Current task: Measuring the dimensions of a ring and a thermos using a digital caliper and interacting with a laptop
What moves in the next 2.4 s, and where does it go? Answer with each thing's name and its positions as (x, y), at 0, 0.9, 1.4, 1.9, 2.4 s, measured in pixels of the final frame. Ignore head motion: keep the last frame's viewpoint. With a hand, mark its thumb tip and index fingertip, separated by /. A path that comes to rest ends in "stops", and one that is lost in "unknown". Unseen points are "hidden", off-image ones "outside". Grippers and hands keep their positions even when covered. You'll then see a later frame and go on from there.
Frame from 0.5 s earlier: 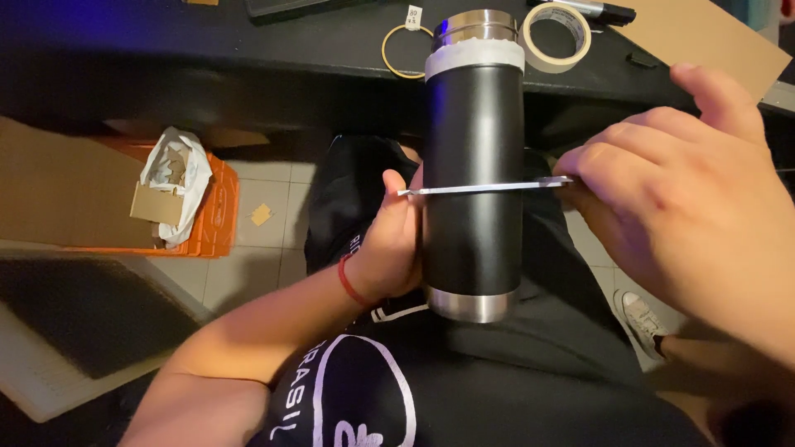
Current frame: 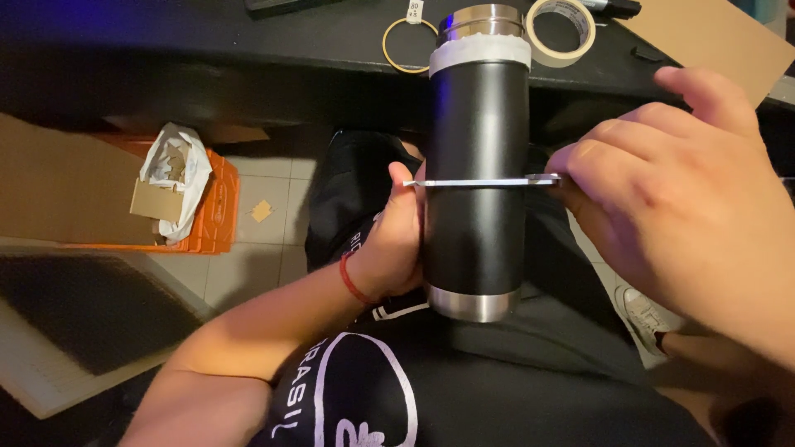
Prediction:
metal caliper: (497, 183) (495, 163) (492, 138) stops
left hand: (395, 170)/(473, 153) (401, 154)/(484, 169) (410, 134)/(506, 169) (407, 138)/(509, 165) (407, 140)/(506, 165)
right hand: (558, 168)/(563, 168) (551, 166)/(563, 163) (554, 169)/(564, 162) (541, 162)/(570, 159) (536, 162)/(573, 162)

